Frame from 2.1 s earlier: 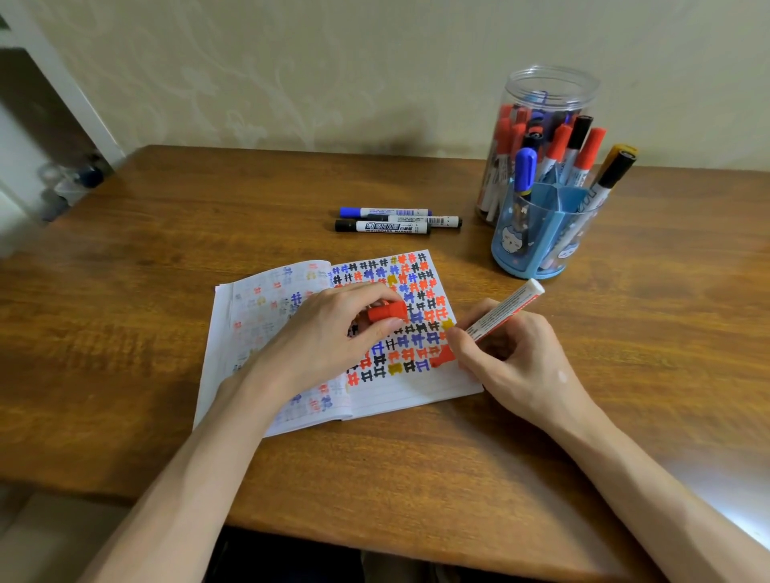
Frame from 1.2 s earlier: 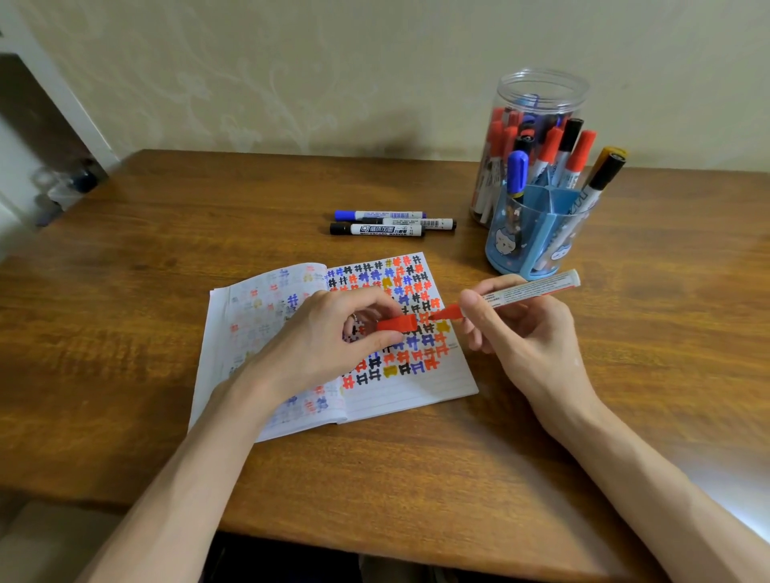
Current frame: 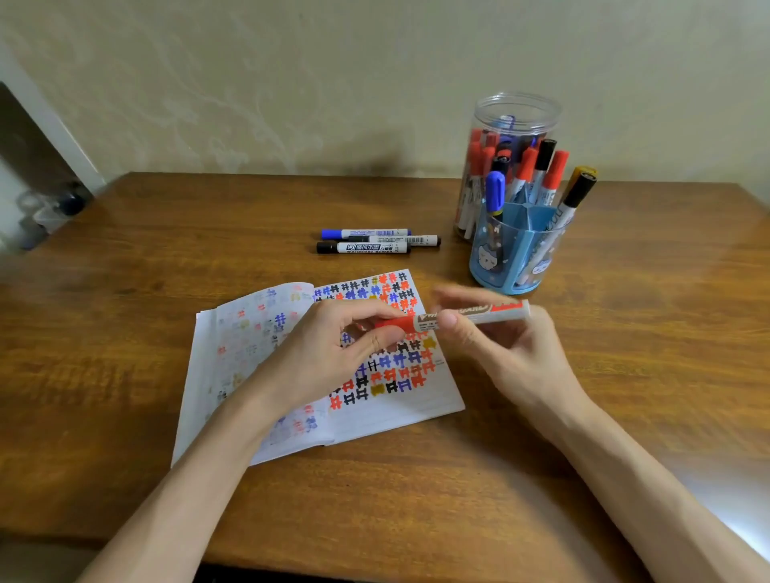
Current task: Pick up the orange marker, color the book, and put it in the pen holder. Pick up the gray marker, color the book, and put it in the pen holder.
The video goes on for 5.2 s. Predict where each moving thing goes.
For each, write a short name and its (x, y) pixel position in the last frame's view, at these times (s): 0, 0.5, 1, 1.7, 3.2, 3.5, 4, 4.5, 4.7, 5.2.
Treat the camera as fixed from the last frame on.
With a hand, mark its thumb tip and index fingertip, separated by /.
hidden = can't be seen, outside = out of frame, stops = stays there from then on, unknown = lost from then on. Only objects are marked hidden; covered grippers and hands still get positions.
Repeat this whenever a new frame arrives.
orange-red marker: (457, 316) (451, 210) (508, 195) (499, 228) stops
orange-red marker cap: (396, 325) (424, 166) (505, 153) (502, 198) stops
gray marker with black ends: (366, 248) (366, 248) (366, 248) (366, 248) (447, 304) (501, 284) (488, 315) (488, 322) (483, 325) (481, 328)
black marker cap: (326, 248) (326, 248) (326, 248) (326, 248) (389, 324) (371, 325) stops
left hand: (401, 335)/(416, 318) (432, 178)/(433, 169) (513, 162)/(504, 141) (428, 204)/(430, 183) (397, 334)/(406, 308) (376, 330)/(395, 328) (382, 331)/(394, 316) (379, 338)/(390, 320) stops
right hand: (450, 318)/(440, 288) (503, 290)/(553, 236) (512, 296)/(557, 234) (509, 296)/(536, 246) (424, 294)/(424, 329) (474, 276)/(467, 310) (457, 313)/(450, 329) (453, 328)/(450, 341) (449, 332)/(450, 345) (446, 338)/(448, 350)

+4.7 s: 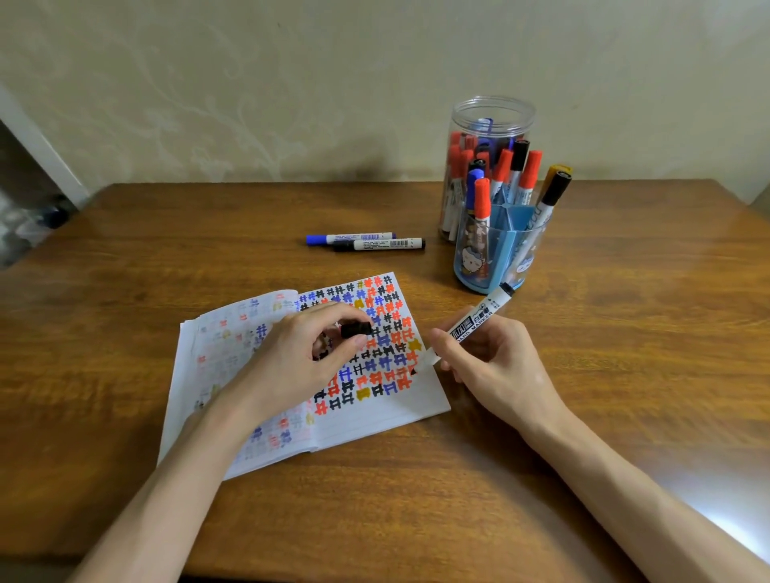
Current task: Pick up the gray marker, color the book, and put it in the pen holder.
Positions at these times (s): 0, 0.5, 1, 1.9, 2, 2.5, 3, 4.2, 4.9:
gray marker with black ends: (467, 325) (462, 328) (463, 330) (466, 328) (463, 330) (473, 308) (462, 313) (469, 310) (478, 159)
black marker cap: (356, 329) (355, 330) (356, 330) (355, 330) (355, 331) (371, 342) (372, 340) (401, 310) (437, 120)
left hand: (364, 341)/(375, 321) (364, 341)/(373, 320) (365, 342)/(373, 320) (365, 341)/(373, 320) (365, 341)/(373, 320) (373, 357)/(378, 334) (375, 352)/(382, 331) (406, 314)/(422, 308) (447, 136)/(444, 136)
right hand: (434, 333)/(435, 346) (431, 339)/(433, 351) (431, 341)/(434, 354) (437, 334)/(443, 353) (435, 337)/(443, 356) (441, 308)/(438, 313) (431, 317)/(430, 320) (450, 313)/(439, 297) (500, 291)/(551, 230)

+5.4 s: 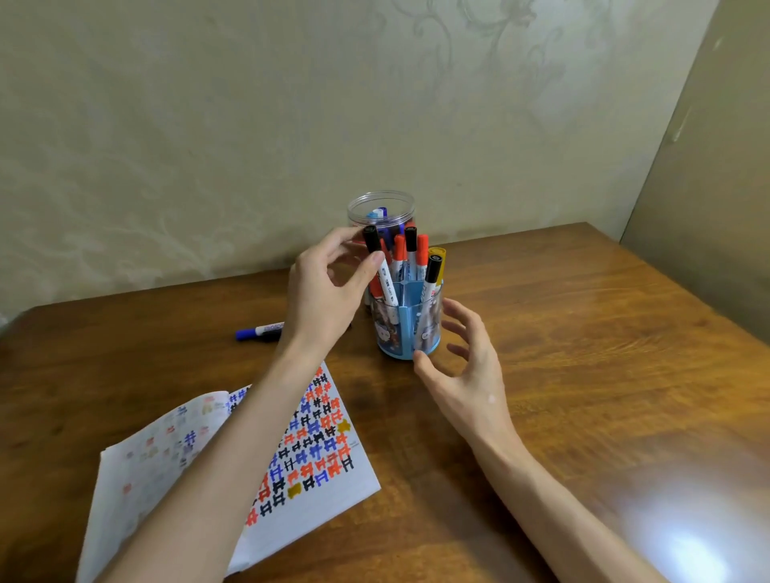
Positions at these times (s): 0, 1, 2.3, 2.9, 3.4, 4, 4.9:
gray marker with black ends: (384, 274) (395, 309) stops
black marker cap: (372, 239) (394, 278) stops
gray marker with black ends: (309, 329) (304, 335) (432, 355) (401, 393) (399, 396) (399, 397) (397, 382)
black marker cap: (272, 335) (268, 347) (281, 407) (290, 419) (292, 420) (292, 419) (302, 429)
left hand: (380, 253)/(372, 231) (275, 350)/(272, 331) (283, 413)/(296, 422) (302, 427)/(308, 405) (301, 428)/(307, 406) (301, 428)/(306, 408) (307, 443)/(317, 411)
right hand: (415, 353)/(445, 297) (377, 379)/(373, 358) (405, 347)/(407, 389) (364, 412)/(371, 422) (364, 415)/(372, 427) (361, 415)/(371, 429) (358, 391)/(364, 399)

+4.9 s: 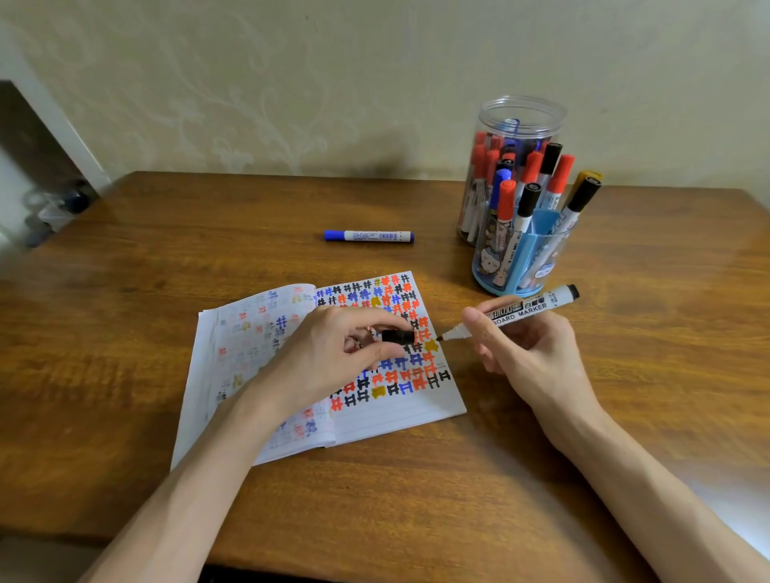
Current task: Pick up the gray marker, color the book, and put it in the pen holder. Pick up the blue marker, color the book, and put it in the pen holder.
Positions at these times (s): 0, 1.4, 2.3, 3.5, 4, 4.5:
gray marker with black ends: (509, 314) (482, 327) (518, 202) (544, 236) stops
black marker cap: (398, 337) (412, 332) (479, 179) (557, 202) stops
blue marker: (369, 236) (369, 236) (369, 236) (369, 236) (369, 236) (401, 259)
blue marker cap: (333, 236) (333, 236) (333, 236) (333, 236) (333, 236) (353, 265)
left hand: (400, 351)/(416, 322) (405, 336)/(424, 314) (490, 186)/(488, 178) (437, 224)/(433, 196) (340, 251)/(335, 219) (363, 268)/(361, 257)
right hand: (470, 311)/(470, 322) (460, 327)/(442, 324) (535, 286)/(579, 230) (517, 290)/(538, 254) (461, 310)/(470, 277) (447, 313)/(447, 288)

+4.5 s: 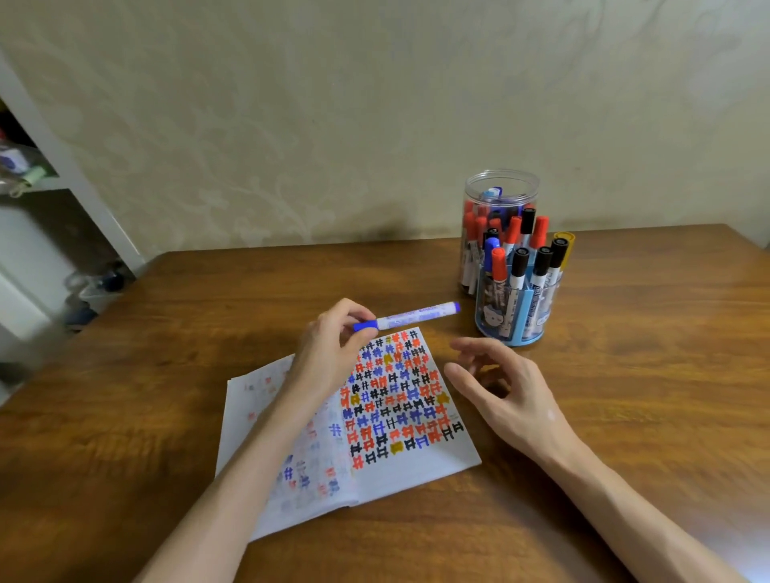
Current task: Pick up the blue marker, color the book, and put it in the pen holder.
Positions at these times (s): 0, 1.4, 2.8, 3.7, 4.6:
blue marker: (408, 317) (416, 401) (411, 418) (410, 419) (403, 381)
blue marker cap: (365, 326) (338, 403) (342, 406) (341, 402) (340, 399)
left hand: (374, 328)/(372, 319) (357, 417)/(362, 404) (359, 417)/(362, 398) (357, 414)/(364, 392) (355, 416)/(360, 390)
right hand: (452, 368)/(451, 343) (369, 423)/(369, 424) (368, 437)/(367, 445) (369, 444)/(372, 457) (371, 398)/(373, 383)

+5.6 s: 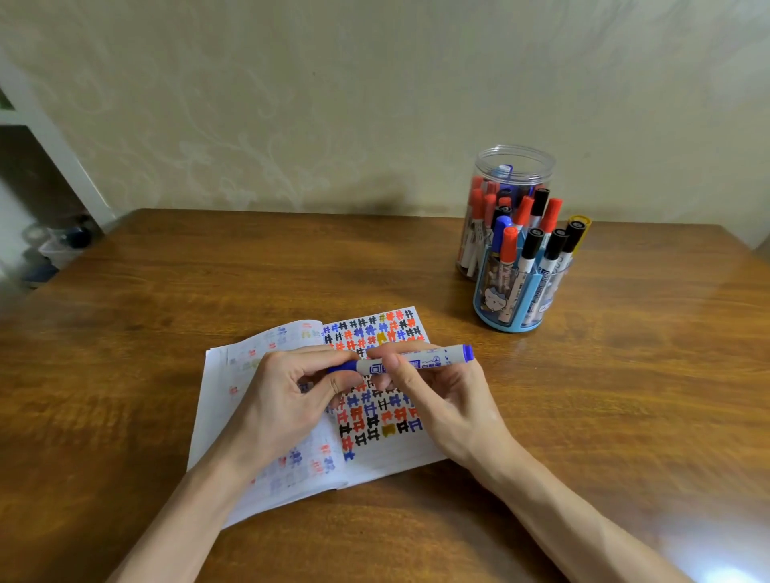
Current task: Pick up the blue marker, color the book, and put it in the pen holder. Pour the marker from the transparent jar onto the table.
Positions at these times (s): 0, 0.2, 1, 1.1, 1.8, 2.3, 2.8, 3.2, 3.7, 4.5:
blue marker: (407, 361) (407, 358) (434, 262) (463, 224) (468, 202) (515, 235) (504, 270) stops
blue marker cap: (343, 367) (344, 368) (403, 228) (432, 192) (454, 154) (526, 189) (524, 229) stops
transparent jar of markers: (503, 210) (503, 210) (503, 210) (503, 210) (503, 210) (503, 210) (503, 210) (503, 210) (503, 208) (399, 211)
left hand: (360, 378)/(372, 354) (363, 381)/(373, 352) (413, 237)/(416, 219) (438, 199)/(439, 177) (450, 165)/(444, 137) (519, 203)/(525, 173) (501, 214)/(494, 189) (524, 180)/(496, 139) (552, 184)/(484, 128) (432, 182)/(381, 138)
right hand: (394, 352)/(378, 370) (393, 352)/(381, 378) (519, 301)/(522, 293) (543, 300)/(561, 284) (528, 312)/(569, 261) (528, 309)/(571, 258) (525, 310)/(574, 255) (534, 298)/(586, 262) (556, 259)/(612, 220) (444, 263)/(475, 223)

